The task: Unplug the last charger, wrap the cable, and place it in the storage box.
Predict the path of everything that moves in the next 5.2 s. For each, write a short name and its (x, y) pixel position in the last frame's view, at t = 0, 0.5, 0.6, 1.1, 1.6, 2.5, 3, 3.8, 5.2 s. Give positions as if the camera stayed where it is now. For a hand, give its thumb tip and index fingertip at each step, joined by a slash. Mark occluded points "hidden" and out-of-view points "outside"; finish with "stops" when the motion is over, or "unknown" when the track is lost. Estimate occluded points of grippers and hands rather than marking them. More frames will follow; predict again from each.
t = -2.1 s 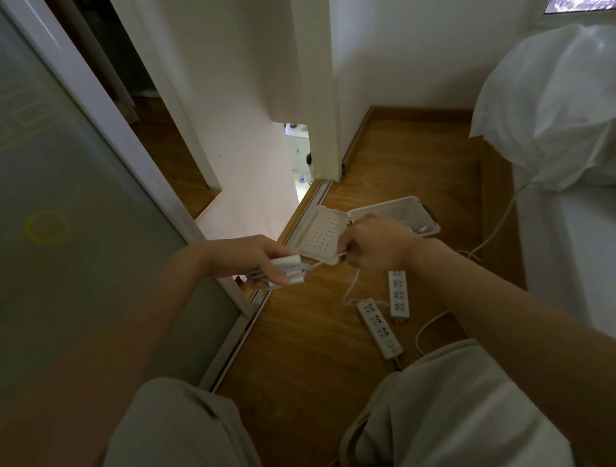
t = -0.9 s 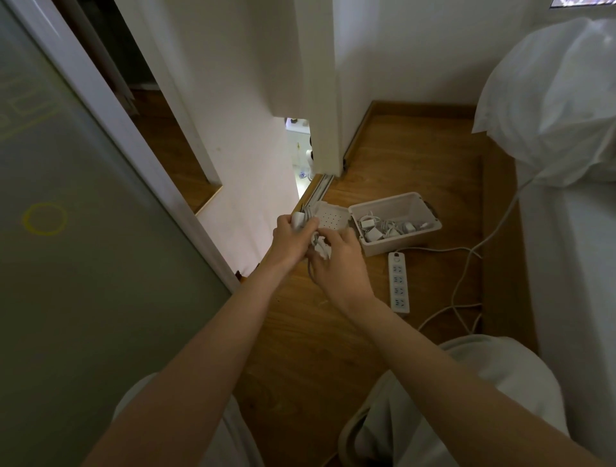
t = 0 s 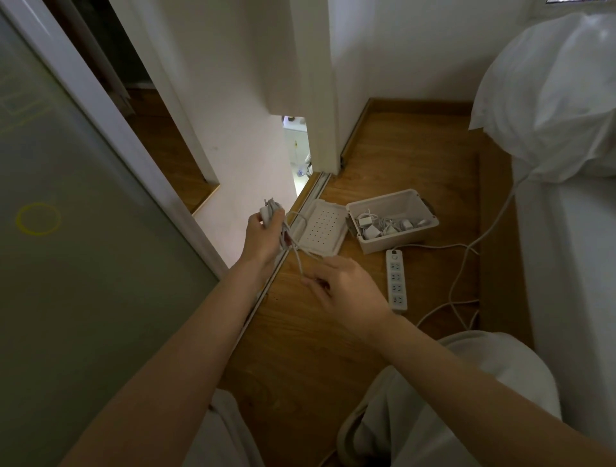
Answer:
white charger with cable: (274, 220) (315, 236) (310, 232) (252, 203) (301, 194) (295, 247) (275, 230) (286, 225) (272, 240)
left hand: (281, 204)/(281, 210) (328, 229)/(328, 222) (322, 224)/(319, 218) (255, 189)/(258, 186) (312, 193)/(308, 182) (309, 239)/(314, 246) (291, 235)/(279, 219) (278, 204)/(302, 210) (261, 217)/(281, 224)
right hand: (301, 277)/(305, 280) (331, 215)/(321, 214) (337, 231)/(325, 222) (376, 295)/(366, 295) (312, 228)/(321, 210) (333, 234)/(339, 253) (316, 226)/(310, 241) (305, 271)/(302, 287) (286, 279)/(280, 282)

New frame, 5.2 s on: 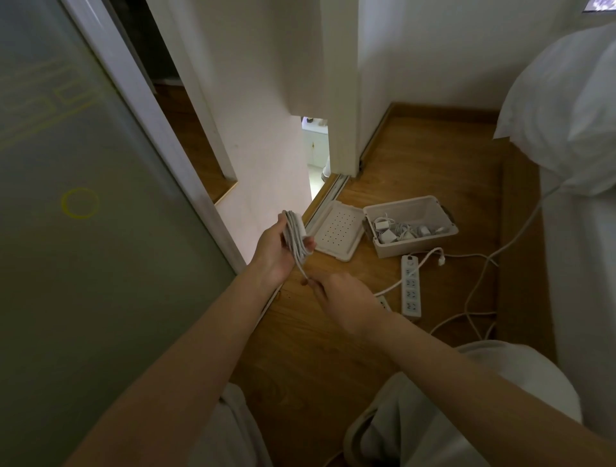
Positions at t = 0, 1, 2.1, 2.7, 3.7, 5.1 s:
white charger with cable: (295, 237) (298, 270) (281, 251) (286, 261) (282, 271) (287, 266)
left hand: (286, 214)/(304, 222) (307, 252)/(309, 267) (275, 229)/(288, 240) (287, 237)/(304, 251) (285, 247)/(294, 262) (288, 246)/(299, 259)
right hand: (308, 276)/(300, 279) (347, 242)/(342, 254) (323, 259)/(324, 263) (314, 273)/(298, 265) (287, 271)/(282, 269) (324, 256)/(318, 257)

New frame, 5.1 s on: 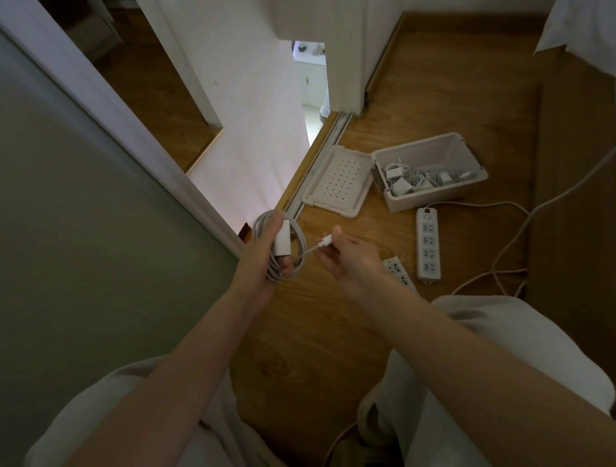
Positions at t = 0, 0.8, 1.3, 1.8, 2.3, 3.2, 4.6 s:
white charger with cable: (281, 243) (288, 251) (362, 209) (488, 148) (435, 144) (407, 193) (410, 181)
left hand: (281, 216)/(298, 230) (300, 234)/(303, 240) (356, 199)/(359, 198) (444, 144)/(456, 145) (415, 145)/(415, 150) (409, 189)/(408, 201) (356, 220)/(358, 204)
right hand: (331, 227)/(322, 228) (300, 248)/(294, 234) (364, 199)/(375, 186) (437, 168)/(423, 153) (429, 150)/(417, 155) (409, 197)/(401, 206) (417, 178)/(423, 186)

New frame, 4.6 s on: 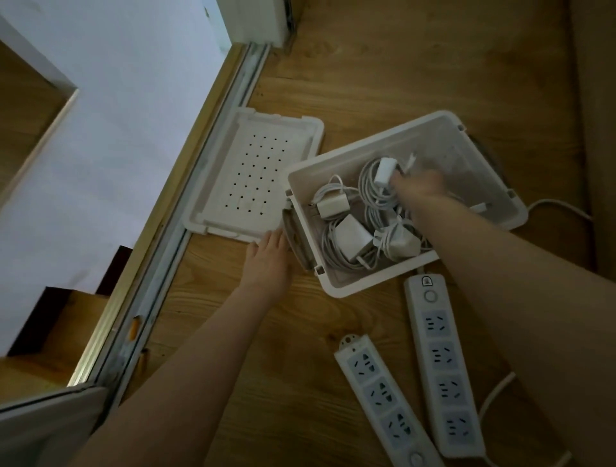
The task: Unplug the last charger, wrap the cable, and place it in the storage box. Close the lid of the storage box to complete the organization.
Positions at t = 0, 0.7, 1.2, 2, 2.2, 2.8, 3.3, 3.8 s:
white charger with cable: (383, 179) (440, 217) (440, 217) hidden hidden hidden hidden hidden
white perforated box lid: (254, 175) (236, 210) (275, 84) (405, 190) (401, 191) (362, 207) (356, 208) (355, 205)
left hand: (289, 256)/(289, 223) (269, 261)/(262, 257) (279, 185)/(269, 181) (342, 261)/(341, 254) (302, 227)/(271, 207) (261, 233)/(265, 235) (271, 240)/(252, 212) (378, 235)/(378, 210)
right hand: (394, 167)/(405, 179) (340, 295)/(319, 258) (334, 266)/(321, 240) (440, 254)/(419, 230) (402, 238)/(400, 200) (350, 248)/(353, 209) (366, 237)/(369, 197) (443, 191)/(441, 181)

